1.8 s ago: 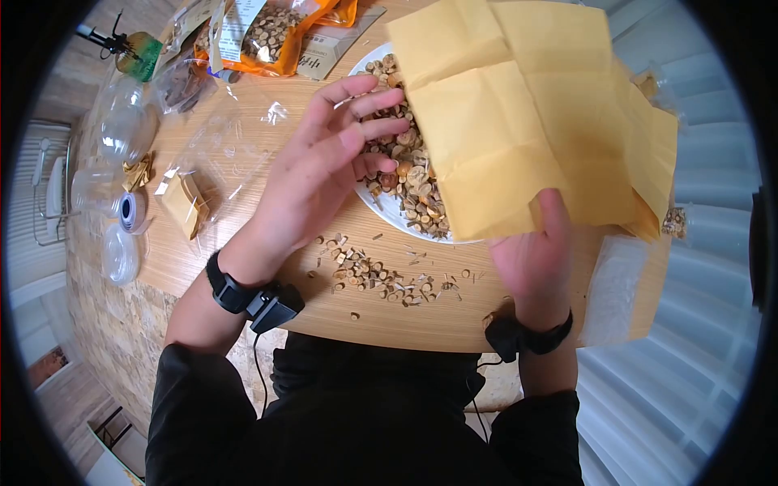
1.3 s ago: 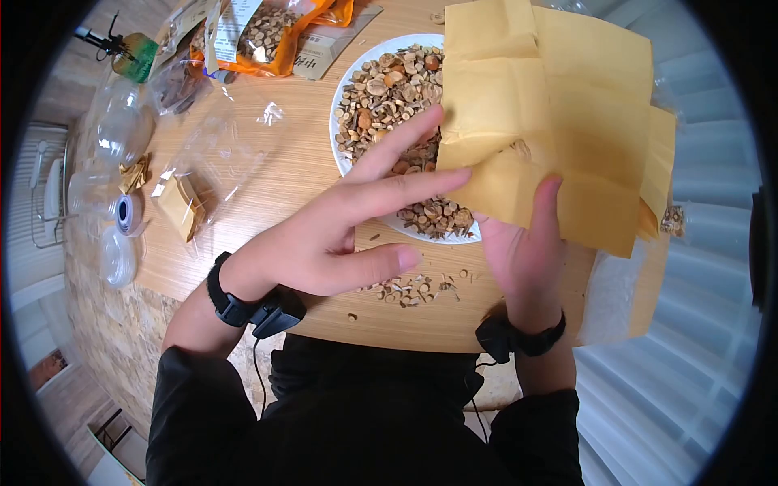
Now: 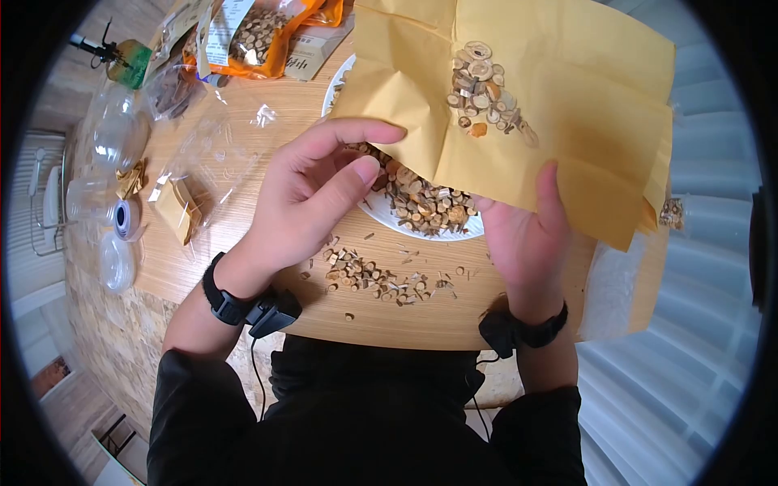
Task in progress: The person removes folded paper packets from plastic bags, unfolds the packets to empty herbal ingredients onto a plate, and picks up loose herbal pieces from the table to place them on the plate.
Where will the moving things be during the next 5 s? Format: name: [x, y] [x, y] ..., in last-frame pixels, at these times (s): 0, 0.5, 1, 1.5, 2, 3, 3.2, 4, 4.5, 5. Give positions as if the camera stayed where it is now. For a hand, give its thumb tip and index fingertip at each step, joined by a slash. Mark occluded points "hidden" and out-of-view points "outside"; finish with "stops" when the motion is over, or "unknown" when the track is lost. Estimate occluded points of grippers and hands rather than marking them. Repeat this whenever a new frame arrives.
yellow wrapping paper: [517, 97] [530, 100] [538, 102] [551, 103] [558, 104] [572, 113] stops
portion of dried herb slices: [484, 92] [494, 90] [489, 98] [497, 92] [500, 81] [496, 102] [493, 87] [494, 75] [495, 72] hidden
left hand: [370, 169]/[393, 127] [377, 176]/[401, 123] [393, 209]/[410, 130] [397, 213]/[417, 121] [396, 215]/[418, 124] [401, 226]/[416, 126] [399, 225]/[415, 124] [391, 220]/[419, 124] [390, 207]/[409, 112] [386, 198]/[406, 110]
right hand: [559, 159]/[525, 115] [572, 158]/[540, 109] [573, 161]/[555, 117] [582, 162]/[568, 116] [583, 164]/[573, 119] unknown

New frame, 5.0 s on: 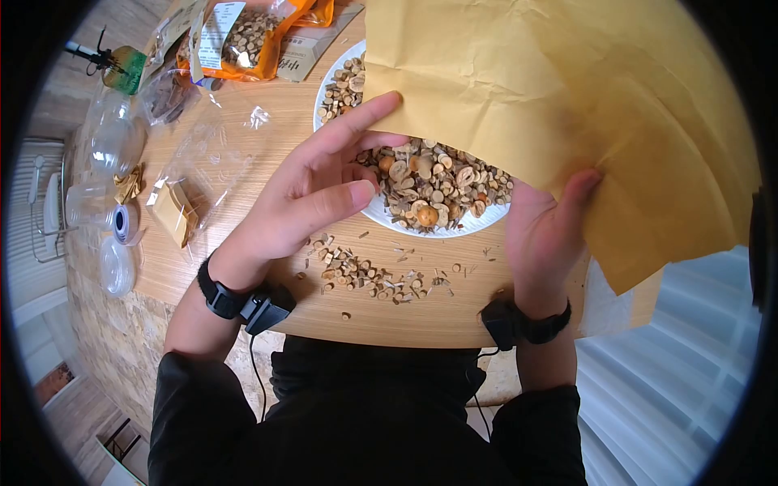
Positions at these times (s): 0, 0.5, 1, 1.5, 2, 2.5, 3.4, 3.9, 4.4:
yellow wrapping paper: [565, 103] [529, 96] [475, 116] [495, 140] [455, 200] [446, 168] [656, 162] [626, 132] [630, 117]
left hand: [375, 194]/[394, 106] [353, 164]/[345, 83] [304, 156]/[351, 132] [275, 118]/[343, 100] [223, 144]/[354, 134] [316, 150]/[381, 141] [304, 150]/[334, 192] [300, 138]/[315, 183] [274, 112]/[275, 156]
right hand: [597, 175]/[592, 117] [592, 174]/[545, 109] [568, 151]/[531, 117] [571, 198]/[598, 157] [633, 167]/[603, 127] [580, 203]/[627, 120] [718, 165]/[715, 145] [664, 155]/[675, 134] [611, 168]/[614, 147]

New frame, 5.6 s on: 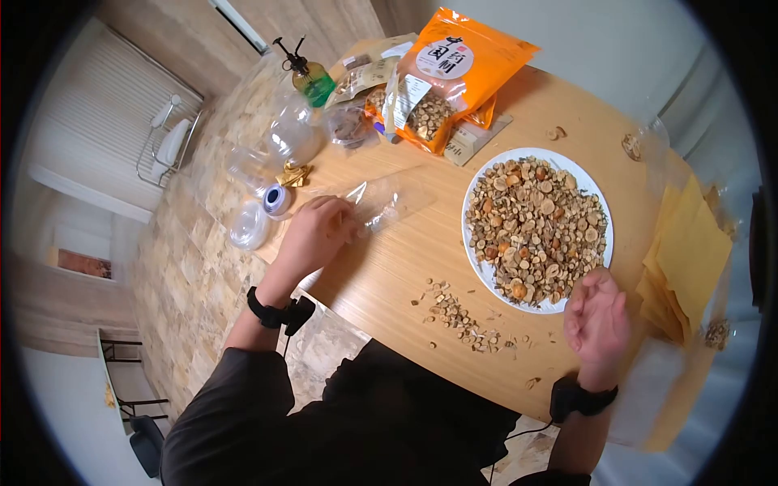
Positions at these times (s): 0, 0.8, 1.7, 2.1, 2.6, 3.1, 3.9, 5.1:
yellow wrapping paper: hidden [527, 311] [541, 316] [557, 294] [538, 309] [540, 292] [460, 241] [454, 249]
clear printed plastic bag: [371, 209] [558, 235] [536, 262] [507, 270] [505, 285] [532, 271] [563, 250] [564, 235]
left hand: [353, 225]/[347, 215] [547, 274]/[542, 268] [513, 242]/[511, 234] [493, 245]/[536, 279] [541, 333]/[564, 301] [536, 289]/[570, 270] [492, 203]/[502, 208] [489, 209]/[496, 243]
right hand: [630, 293]/[588, 279] [621, 372]/[566, 257] [646, 303]/[539, 280] [594, 298]/[567, 260] [591, 300]/[556, 262] [606, 285]/[573, 249] [632, 268]/[608, 233] [640, 268]/[620, 233]

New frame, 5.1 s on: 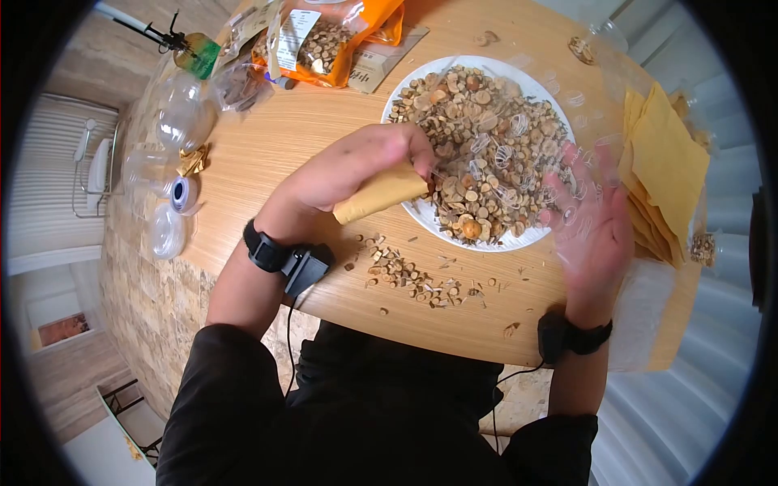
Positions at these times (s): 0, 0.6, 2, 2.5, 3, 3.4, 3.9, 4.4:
yellow wrapping paper: [381, 193] [362, 172] [385, 252] [367, 233] [353, 226] [377, 240] [368, 215] [373, 208]
clear printed plastic bag: [517, 152] [504, 147] [523, 239] [516, 217] [500, 194] [505, 210] [497, 219] [608, 246]
left hand: [400, 134]/[424, 177] [381, 101]/[416, 152] [451, 225]/[461, 227] [404, 156]/[464, 225] [371, 136]/[458, 213] [447, 200]/[449, 226] [426, 139]/[440, 188] [416, 130]/[408, 168]
right hand: [626, 187]/[590, 143] [631, 190]/[599, 141] [618, 229]/[585, 200] [617, 220]/[576, 194] [606, 196]/[559, 165] [604, 199]/[548, 176] [597, 209]/[544, 207] [680, 281]/[643, 254]

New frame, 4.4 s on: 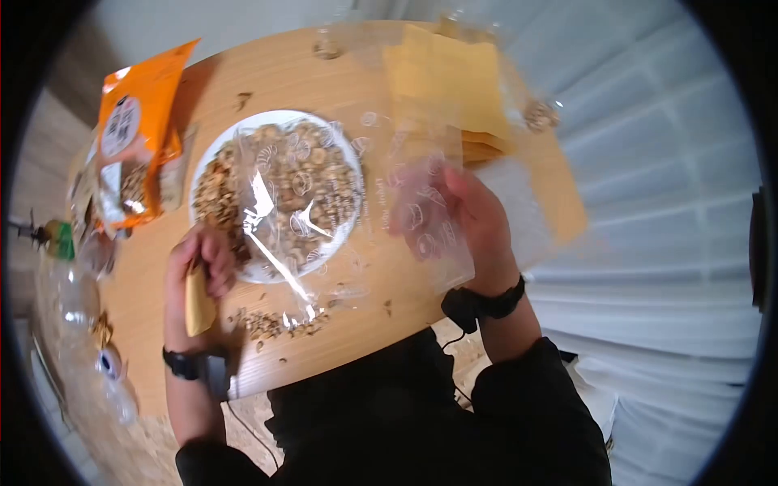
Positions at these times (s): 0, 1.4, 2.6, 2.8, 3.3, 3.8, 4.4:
yellow wrapping paper: [198, 298] [204, 295] [245, 253] [241, 255] [265, 209] [262, 223] [269, 209]
left hand: [190, 231]/[204, 257] [197, 229]/[205, 258] [232, 249]/[233, 215] [232, 250]/[232, 216] [230, 244]/[232, 208] [199, 250]/[225, 243] [235, 281]/[234, 216]
right hand: [454, 173]/[396, 185] [506, 269]/[473, 302] [272, 243]/[271, 231] [269, 265]/[254, 223] [290, 199]/[262, 218] [307, 182]/[269, 202] [329, 166]/[282, 178]

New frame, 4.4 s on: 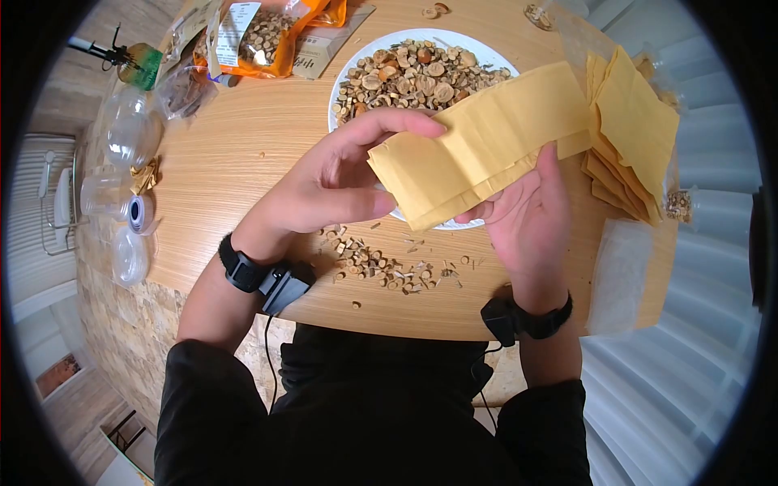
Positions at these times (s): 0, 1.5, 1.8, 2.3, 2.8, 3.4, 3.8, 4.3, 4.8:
yellow wrapping paper: [478, 146] [459, 114] [445, 115] [453, 143] [446, 153] [506, 102] [497, 95] [484, 70] [503, 72]
left hand: [392, 205]/[437, 127] [382, 163]/[414, 142] [408, 161]/[421, 120] [415, 167]/[419, 123] [409, 155]/[417, 122] [402, 151]/[393, 72] [383, 127]/[389, 87] [352, 96]/[365, 83] [350, 97]/[362, 109]
right hand: [557, 143]/[494, 119] [549, 152]/[486, 120] [561, 185]/[479, 111] [567, 214]/[462, 135] [519, 166]/[489, 126] [560, 143]/[495, 104] [564, 141]/[479, 107] [579, 142]/[513, 98] [582, 146]/[537, 100]

